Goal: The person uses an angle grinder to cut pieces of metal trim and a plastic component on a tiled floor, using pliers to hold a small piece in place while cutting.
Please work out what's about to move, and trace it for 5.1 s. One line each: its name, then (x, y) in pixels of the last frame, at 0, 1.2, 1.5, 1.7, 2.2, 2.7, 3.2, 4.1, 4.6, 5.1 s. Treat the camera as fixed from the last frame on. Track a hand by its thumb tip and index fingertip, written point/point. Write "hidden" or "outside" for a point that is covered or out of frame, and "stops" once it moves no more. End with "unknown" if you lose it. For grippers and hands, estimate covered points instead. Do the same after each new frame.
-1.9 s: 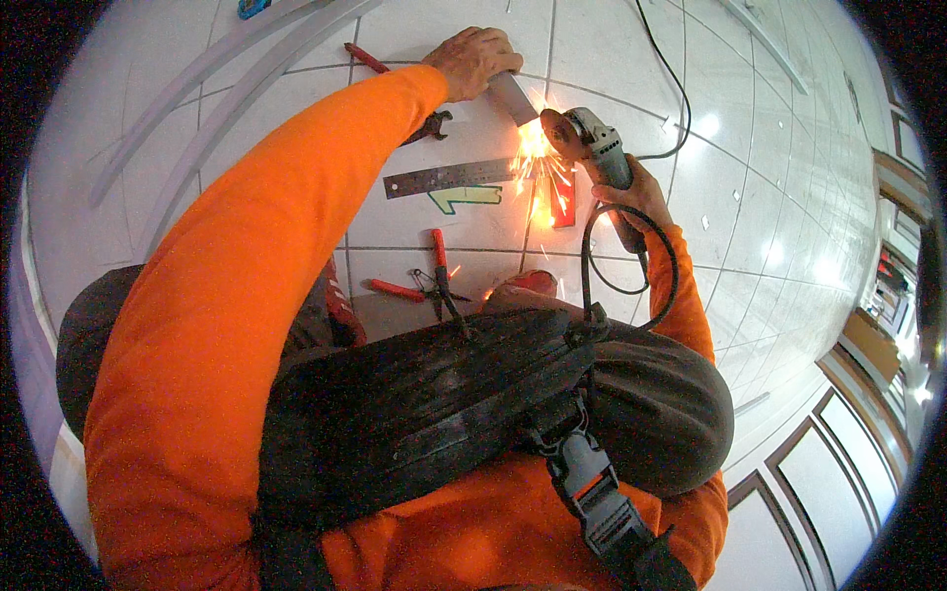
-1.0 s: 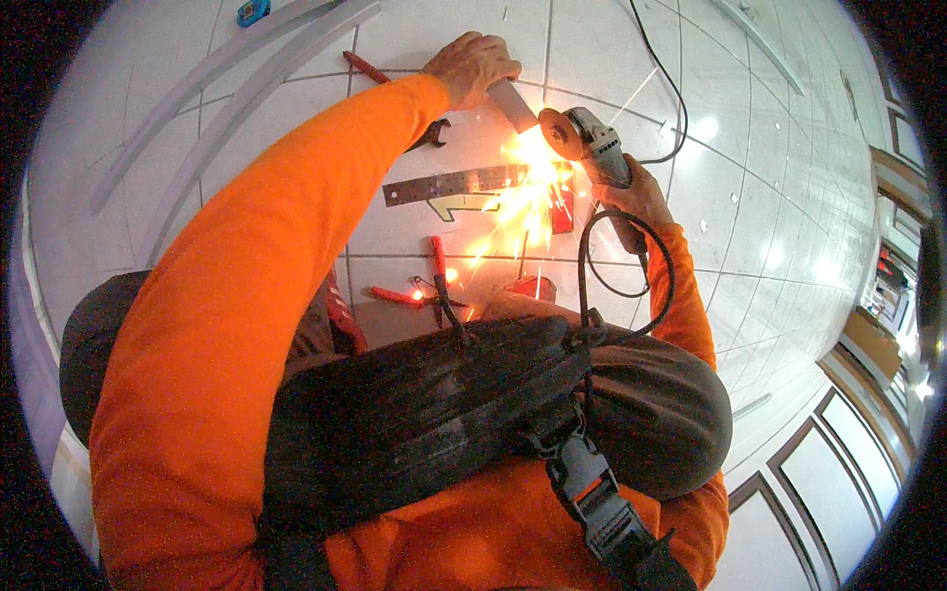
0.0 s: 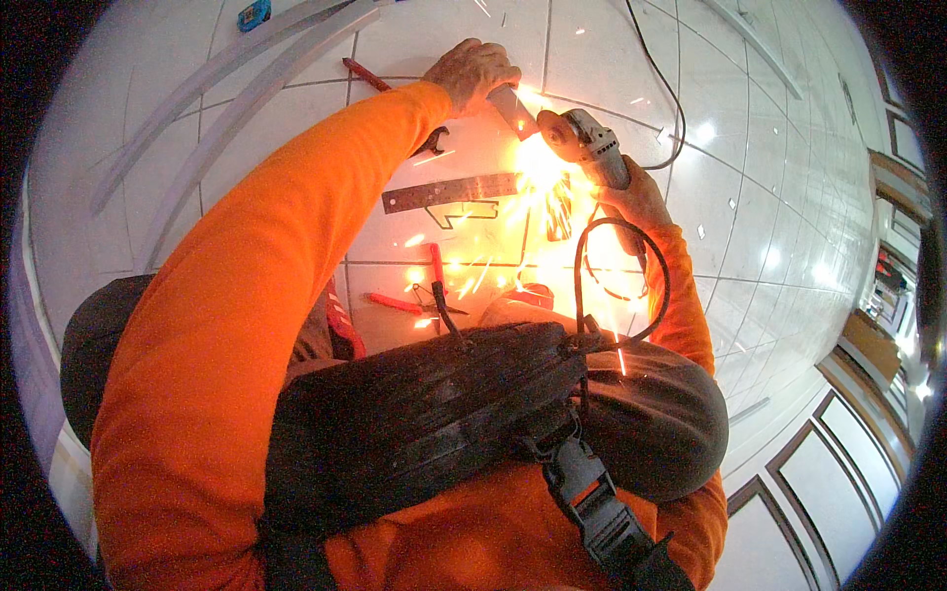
corded angle grinder: (602, 152) (601, 152) (616, 157) (622, 160) (630, 164) (635, 166) (611, 166) (602, 166) stops
left hand: (494, 101)/(512, 85) (497, 98)/(513, 81) (479, 104)/(508, 84) (480, 112)/(502, 77) (491, 127)/(490, 96) (483, 113)/(513, 93) (473, 103)/(500, 82) (477, 91)/(505, 79) stops
right hand: (595, 191)/(607, 165) (595, 191)/(607, 163) (603, 196)/(614, 172) (611, 197)/(621, 172) (615, 203)/(627, 177) (622, 203)/(632, 181) (603, 204)/(613, 176) stops

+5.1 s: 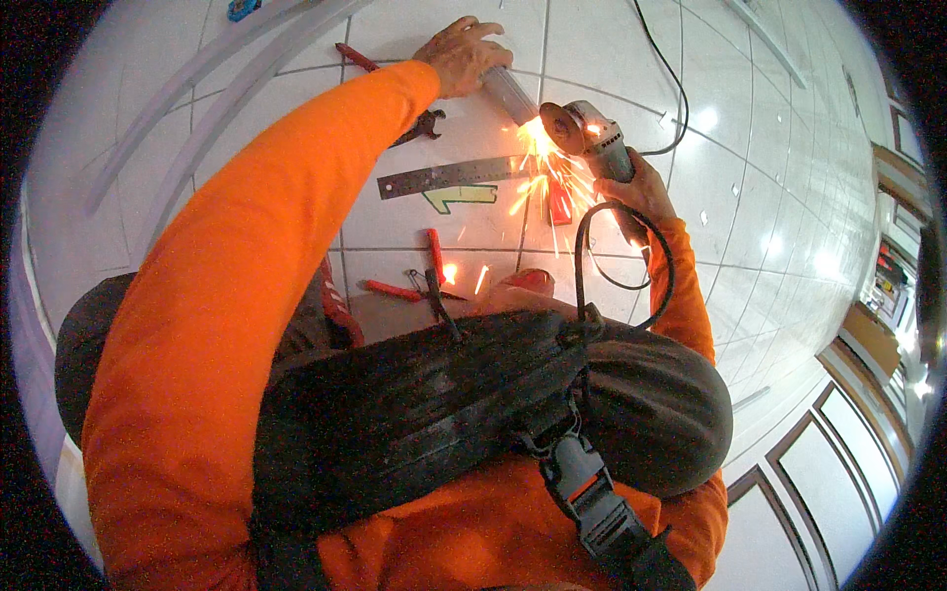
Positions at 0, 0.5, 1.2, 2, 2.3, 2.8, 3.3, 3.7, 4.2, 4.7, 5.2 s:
corded angle grinder: (605, 145) (605, 141) (605, 134) (605, 132) (604, 134) (616, 139) (630, 149) (622, 146) (613, 142) stops
left hand: (477, 75)/(502, 62) (482, 80)/(503, 64) (483, 80)/(506, 62) (479, 81)/(508, 63) (477, 81)/(505, 64) (475, 89)/(508, 63) (469, 101)/(493, 70) (472, 105)/(496, 73) (477, 86)/(504, 60) stops
right hand: (598, 184)/(608, 159) (598, 184)/(612, 151) (598, 174)/(610, 147) (599, 173)/(609, 146) (600, 173)/(611, 142) (604, 183)/(617, 151) (618, 185)/(627, 158) (613, 186)/(622, 161) (606, 184)/(616, 156) stops

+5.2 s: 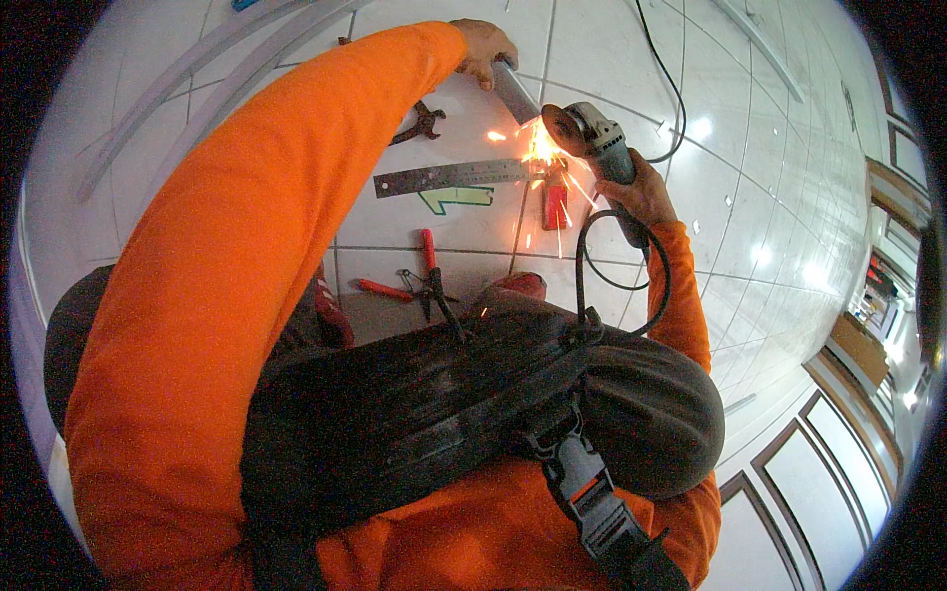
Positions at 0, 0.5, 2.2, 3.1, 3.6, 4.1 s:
corded angle grinder: (607, 146) (608, 145) (609, 135) (628, 144) (663, 165) (658, 167)
short silver metal channel piece: (515, 93) (516, 93) (518, 94) (520, 95) (519, 65) (517, 67)
left hand: (482, 84)/(515, 64) (482, 88)/(516, 66) (489, 92)/(514, 68) (486, 93)/(513, 64) (495, 82)/(501, 45) (490, 80)/(499, 41)
right hand: (599, 187)/(610, 160) (601, 183)/(612, 155) (605, 176)/(617, 145) (618, 180)/(629, 152) (640, 190)/(653, 176) (635, 192)/(648, 178)

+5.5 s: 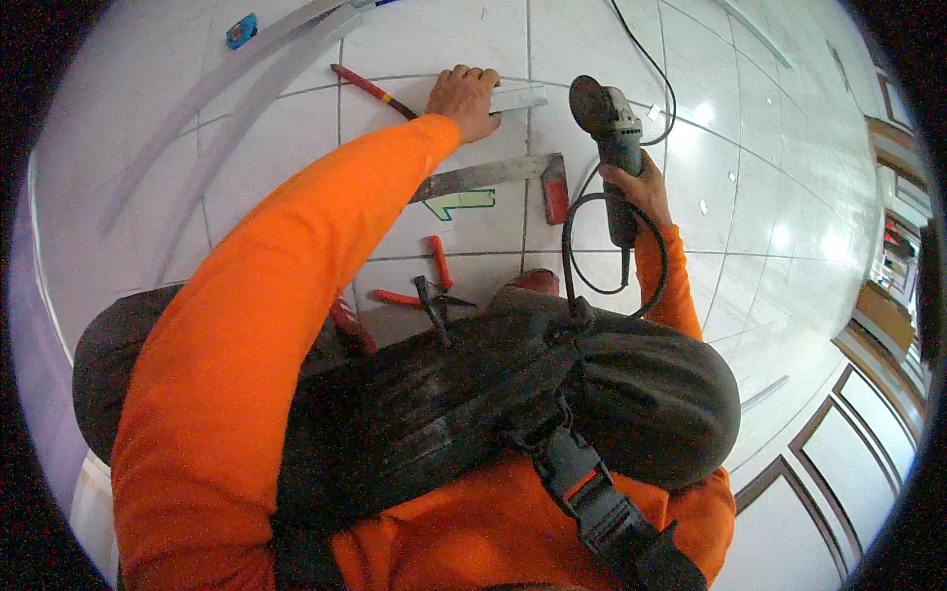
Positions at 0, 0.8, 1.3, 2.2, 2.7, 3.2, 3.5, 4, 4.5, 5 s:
corded angle grinder: (618, 139) (623, 135) (633, 145) (631, 151) (621, 142) (607, 127) (602, 123) stops
pincers with red and yellow handles: (397, 106) (397, 141) (431, 132) (460, 130) (456, 126) (452, 122) (452, 116) stops
left hand: (496, 122)/(489, 83) (370, 175)/(373, 116) (401, 156)/(398, 142) (436, 150)/(430, 132) (438, 138)/(428, 102) (441, 142)/(438, 108) stops

